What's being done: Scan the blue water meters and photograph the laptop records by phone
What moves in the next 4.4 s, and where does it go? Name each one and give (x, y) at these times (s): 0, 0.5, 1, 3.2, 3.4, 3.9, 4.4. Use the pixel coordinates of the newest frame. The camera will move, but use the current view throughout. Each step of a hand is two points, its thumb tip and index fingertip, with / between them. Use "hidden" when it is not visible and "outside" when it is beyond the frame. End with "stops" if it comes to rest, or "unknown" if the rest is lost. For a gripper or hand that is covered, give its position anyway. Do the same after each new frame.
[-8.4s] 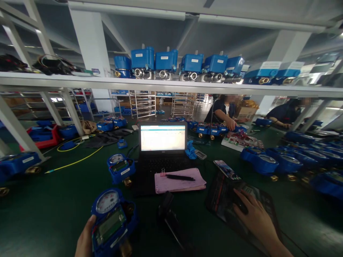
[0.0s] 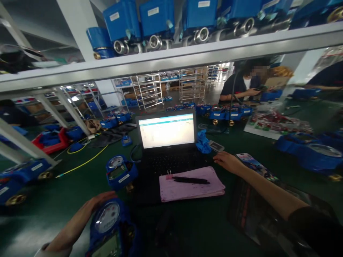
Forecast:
smartphone in dark case: (256, 167) (256, 167) (256, 167) hidden (119, 248) (127, 243) (126, 249)
left hand: (103, 195)/(115, 195) (135, 192)/(141, 192) (138, 190)/(141, 194) unknown
right hand: (211, 161)/(213, 160) (211, 161)/(211, 159) (211, 160)/(211, 158) outside/(129, 234) outside/(105, 255) outside outside

